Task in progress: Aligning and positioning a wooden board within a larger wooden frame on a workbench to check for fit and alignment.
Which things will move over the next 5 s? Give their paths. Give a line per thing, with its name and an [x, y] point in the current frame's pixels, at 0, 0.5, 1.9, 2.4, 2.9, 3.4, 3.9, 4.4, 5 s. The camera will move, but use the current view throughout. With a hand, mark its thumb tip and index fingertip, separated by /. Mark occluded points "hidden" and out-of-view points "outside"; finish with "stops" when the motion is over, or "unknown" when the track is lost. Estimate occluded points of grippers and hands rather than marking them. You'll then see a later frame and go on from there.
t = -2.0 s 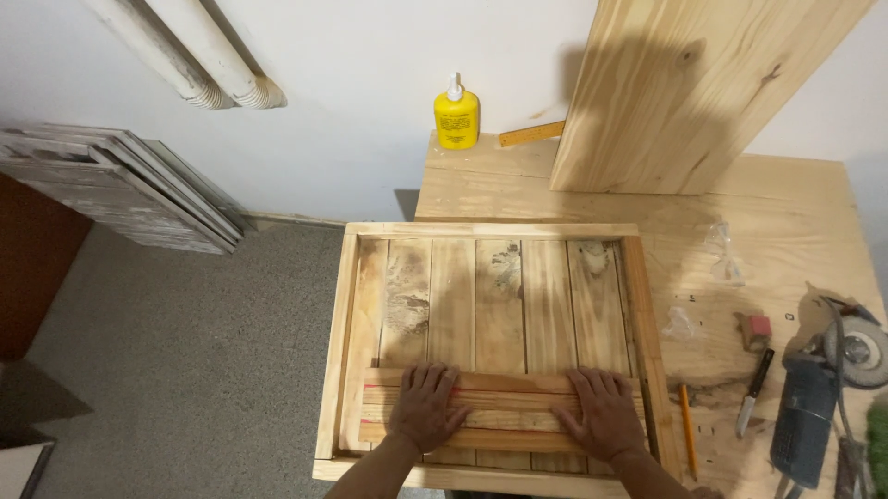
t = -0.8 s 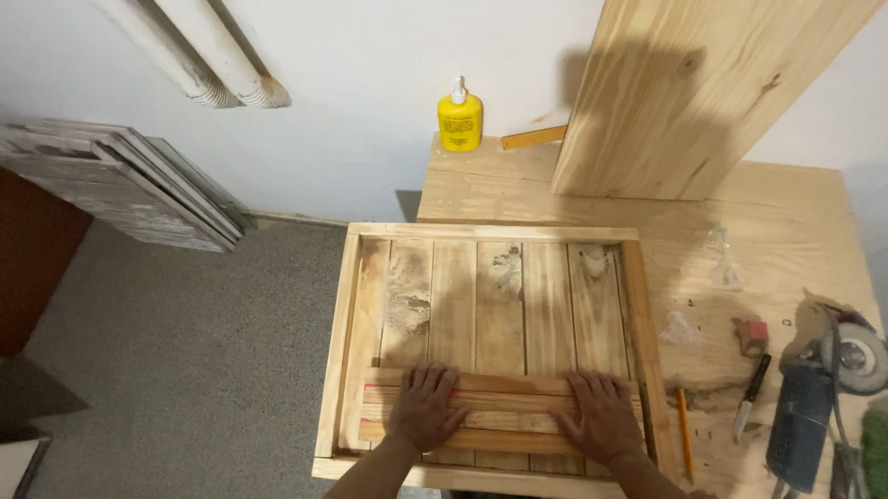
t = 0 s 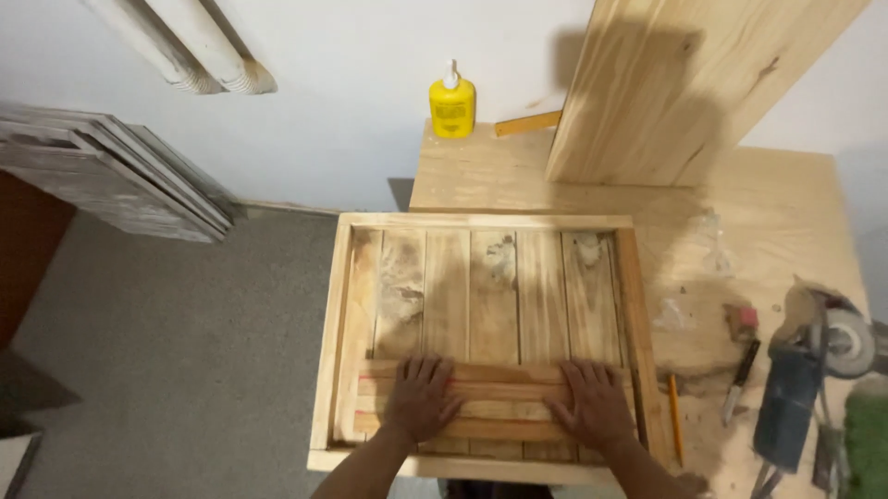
left hand: [465, 407]/[451, 370] [450, 379]/[448, 363] [464, 403]/[452, 364] outside [438, 498]/[422, 477] [469, 444]/[490, 381] [451, 457]/[478, 389] [452, 456]/[476, 391] [444, 457]/[458, 383]

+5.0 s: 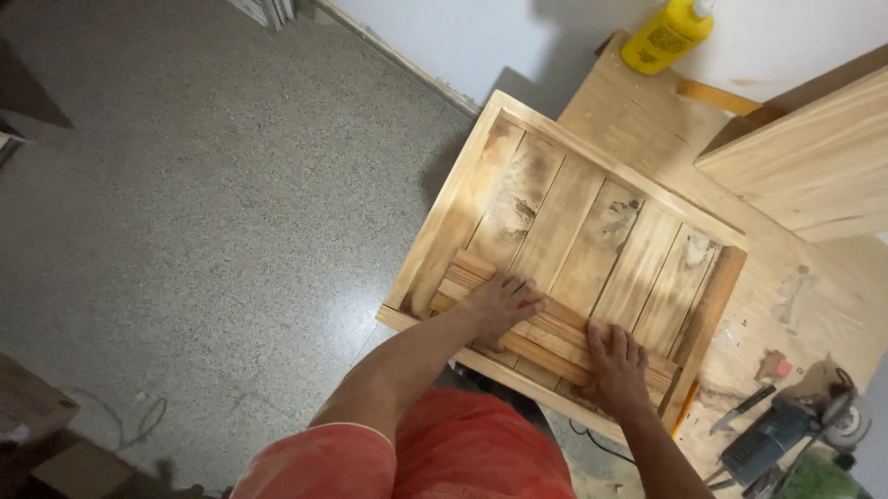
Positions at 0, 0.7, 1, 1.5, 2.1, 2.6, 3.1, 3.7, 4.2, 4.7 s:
left hand: [508, 355]/[548, 303] [503, 355]/[542, 311] [503, 358]/[533, 313] [506, 356]/[540, 309] [505, 357]/[554, 304] [503, 352]/[549, 295] [510, 354]/[546, 298] [506, 357]/[552, 295] [471, 334]/[477, 275] [432, 316]/[411, 277]
right hand: [570, 393]/[592, 324] [571, 395]/[591, 327] [572, 395]/[590, 327] [574, 398]/[587, 329] [577, 396]/[591, 331] [577, 390]/[598, 333] [583, 391]/[603, 333] [615, 393]/[628, 358] [646, 427]/[650, 419] [647, 419]/[656, 406]

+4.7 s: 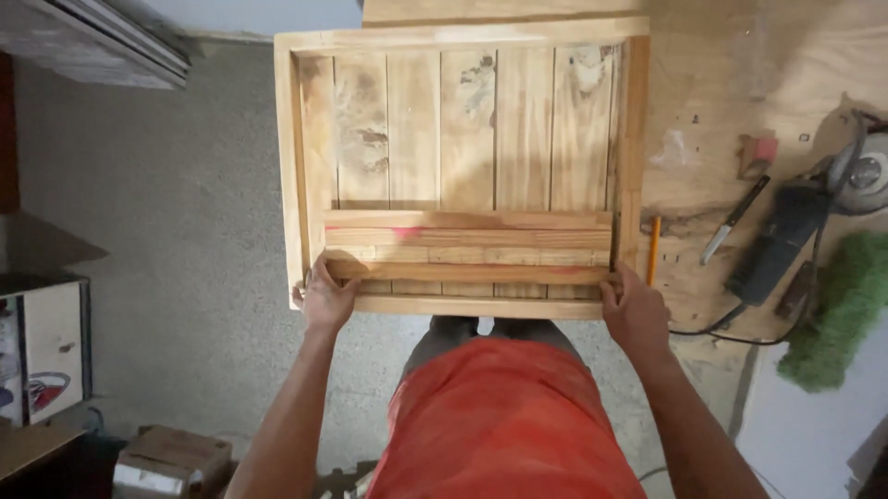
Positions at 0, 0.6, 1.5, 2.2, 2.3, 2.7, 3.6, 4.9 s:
wooden slat with a long red paint streak: [466, 273] [468, 281] [464, 289] [468, 288] [468, 289] stops
left hand: [357, 282]/[322, 258] [331, 276]/[321, 278] [331, 287]/[331, 273] [336, 290]/[336, 275] [333, 291]/[335, 281] [308, 307]/[310, 296] [337, 288]/[336, 283] [331, 296]/[315, 288]
right hand: [605, 284]/[619, 263] [613, 293]/[612, 285] [599, 332]/[602, 281] [597, 319]/[597, 281] [598, 317]/[601, 282] [588, 310]/[612, 281] [592, 317]/[595, 287] [596, 319]/[596, 281]

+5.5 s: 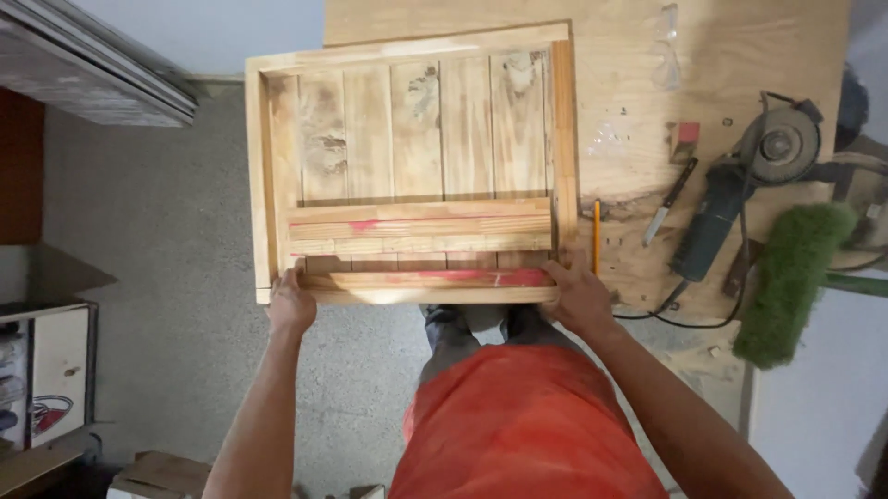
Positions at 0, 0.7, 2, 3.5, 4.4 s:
wooden slat with a long red paint streak: [426, 279] [425, 277] [423, 299] [623, 315] [646, 339]
left hand: [299, 296]/[300, 272] [305, 291]/[305, 265] [274, 364]/[260, 308] [734, 417]/[869, 366] [714, 378]/[732, 318]
right hand: [544, 299]/[540, 266] [539, 301]/[539, 263] [543, 307]/[548, 268] [555, 278]/[565, 248] [547, 264]/[567, 238]

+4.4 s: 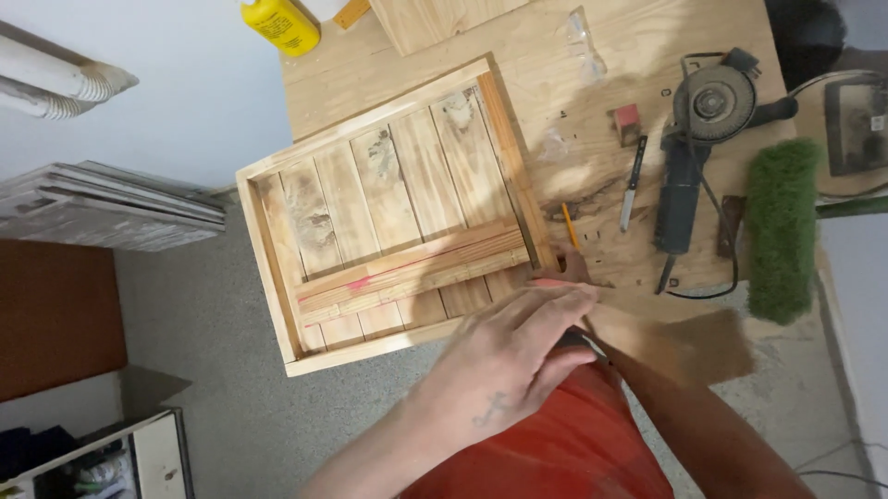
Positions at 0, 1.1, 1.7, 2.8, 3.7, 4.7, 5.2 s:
wooden slat with a long red paint streak: [617, 326] [472, 343] [406, 340] [426, 321] [412, 357] [425, 358] [426, 324]
left hand: [595, 356]/[592, 298] [489, 371]/[482, 319] [273, 378]/[276, 363] [321, 355]/[319, 348] [292, 464]/[275, 404] [276, 461]/[296, 413] [304, 361]/[308, 356]
right hand: [534, 273]/[549, 242] [537, 306]/[534, 281] [537, 316]/[530, 283] [528, 313]/[528, 279] [533, 316]/[532, 281] [530, 311]/[535, 281] [536, 304]/[534, 279]

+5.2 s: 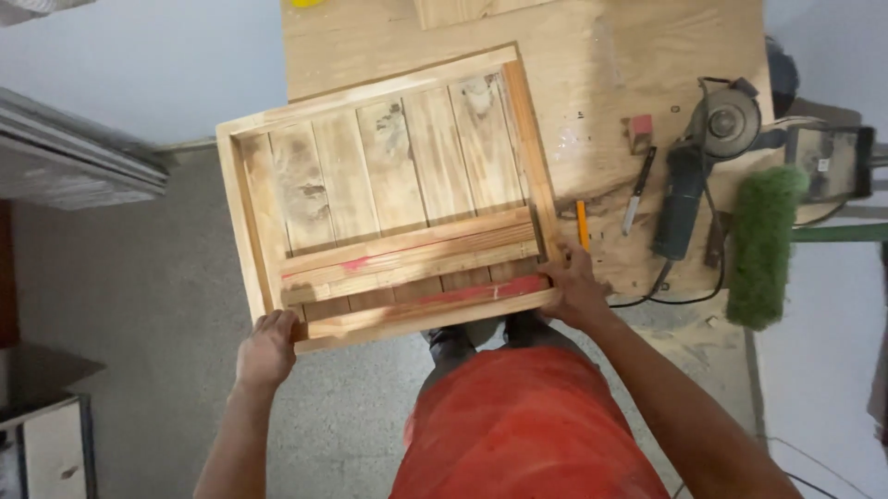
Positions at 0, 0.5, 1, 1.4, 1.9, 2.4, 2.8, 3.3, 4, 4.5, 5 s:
left hand: [287, 339]/[291, 333] [294, 328]/[303, 315] [299, 327]/[311, 315] [290, 324]/[308, 309] [295, 332]/[311, 310] [301, 332]/[313, 313] [299, 332]/[311, 315] [295, 334]/[309, 314] [301, 344]/[303, 314] [307, 346]/[298, 321] [282, 345]/[299, 326]
right hand: [537, 294]/[537, 269] [531, 311]/[531, 265] [520, 308]/[534, 256] [518, 306]/[538, 259] [523, 302]/[542, 258] [524, 305]/[543, 264] [526, 305]/[542, 266] [528, 310]/[530, 270] [529, 309]/[537, 261] [536, 294]/[532, 263] [530, 289]/[536, 260]

